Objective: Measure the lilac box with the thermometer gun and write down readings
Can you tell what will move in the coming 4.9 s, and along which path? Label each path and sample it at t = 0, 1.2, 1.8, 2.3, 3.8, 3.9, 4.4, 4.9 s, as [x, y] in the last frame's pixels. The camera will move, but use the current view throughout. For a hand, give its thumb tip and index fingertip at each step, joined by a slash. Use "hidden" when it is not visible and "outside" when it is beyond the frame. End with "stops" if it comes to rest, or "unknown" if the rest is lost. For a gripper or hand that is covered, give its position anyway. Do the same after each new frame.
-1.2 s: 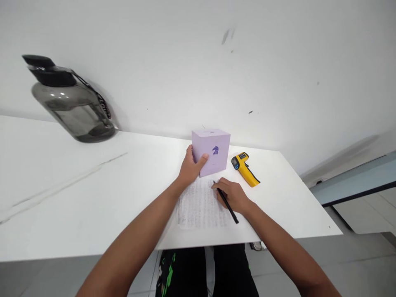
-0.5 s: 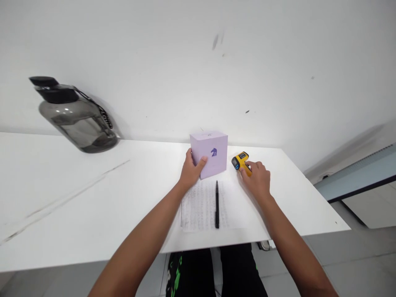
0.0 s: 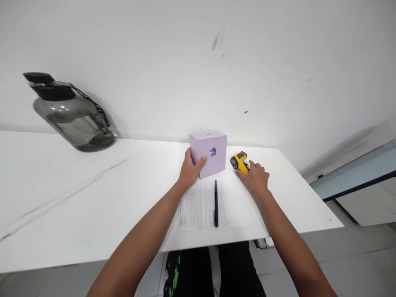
yellow thermometer gun: [242, 165] hidden [226, 171] [226, 171] [231, 166] stops

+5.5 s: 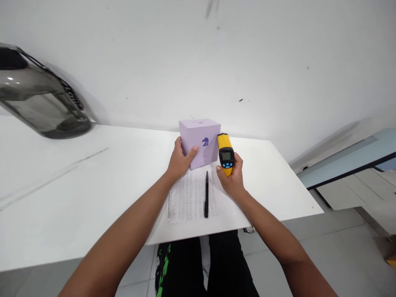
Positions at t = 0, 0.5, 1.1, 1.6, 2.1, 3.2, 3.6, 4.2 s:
black pen: [207, 195] [207, 195] [207, 195] [199, 198] [240, 184] [235, 177] stops
right hand: [216, 167]/[226, 152] [225, 159]/[228, 149] [222, 162]/[223, 152] [208, 181]/[198, 183] [221, 172]/[218, 184] [211, 178]/[221, 189] [213, 176]/[225, 187] [212, 174]/[222, 187]

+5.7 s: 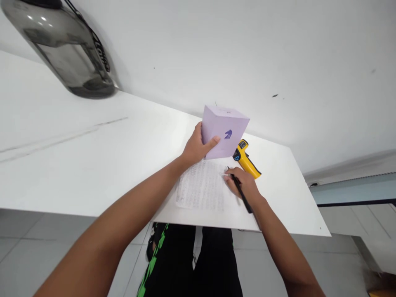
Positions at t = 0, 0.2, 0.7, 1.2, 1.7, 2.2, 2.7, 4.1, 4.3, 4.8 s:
yellow thermometer gun: [245, 160] [245, 160] [244, 156] [281, 143] [237, 155] [239, 153] [242, 152] [244, 151] [248, 149] [250, 151]
black pen: [240, 191] [225, 190] [211, 179] stops
right hand: [226, 176]/[224, 176] [228, 179]/[219, 170] [241, 162]/[246, 155] [253, 151]/[255, 146] [218, 167]/[222, 155] [222, 164]/[226, 155] [224, 158]/[231, 158] [226, 156]/[233, 157] [242, 156]/[243, 150] [244, 153]/[248, 155]

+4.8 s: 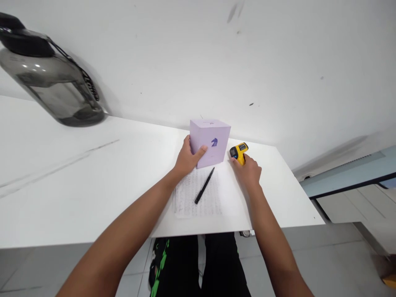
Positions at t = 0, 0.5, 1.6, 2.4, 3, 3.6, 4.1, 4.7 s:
black pen: [205, 186] [205, 186] [195, 182] [241, 181] stops
right hand: [234, 158]/[238, 159] [230, 160]/[237, 158] [214, 176]/[212, 179] [218, 175]/[224, 189] [217, 178]/[227, 190] stops

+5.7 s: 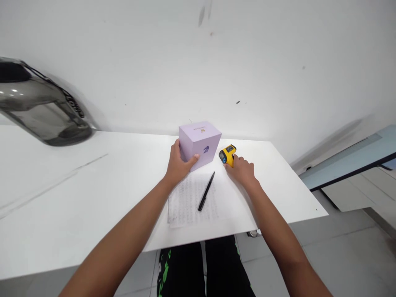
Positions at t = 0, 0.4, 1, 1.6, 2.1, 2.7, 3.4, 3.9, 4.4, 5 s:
yellow thermometer gun: [229, 157] [238, 148] [210, 162] [216, 159] [223, 155] [230, 149] [230, 152] [232, 158] stops
black pen: [207, 191] [207, 191] [207, 191] [207, 191] [207, 191] [207, 191] [207, 191] [223, 186] [237, 188] [235, 188]
left hand: [198, 155]/[183, 139] [196, 150]/[181, 139] [190, 147]/[183, 139] [190, 146]/[182, 139] [190, 146]/[181, 139] [190, 146]/[181, 139] [191, 145]/[182, 139] stops
right hand: [226, 163]/[231, 158] [229, 148]/[230, 154] [201, 179]/[208, 172] [205, 172]/[209, 161] [211, 168]/[216, 160] [224, 153]/[230, 147] [228, 159]/[231, 152] [213, 184]/[213, 183] [216, 180]/[220, 191] [216, 185]/[222, 194]

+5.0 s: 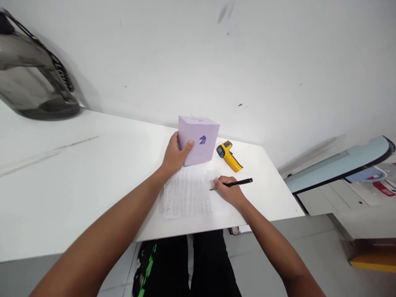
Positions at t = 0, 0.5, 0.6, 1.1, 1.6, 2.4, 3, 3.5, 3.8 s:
right hand: [212, 181]/[216, 190] [212, 180]/[217, 190] [211, 180]/[216, 190] [213, 178]/[216, 189] [213, 178]/[217, 189] [216, 172]/[218, 186] [222, 173]/[216, 186] [217, 174]/[216, 187] [212, 178]/[215, 184]

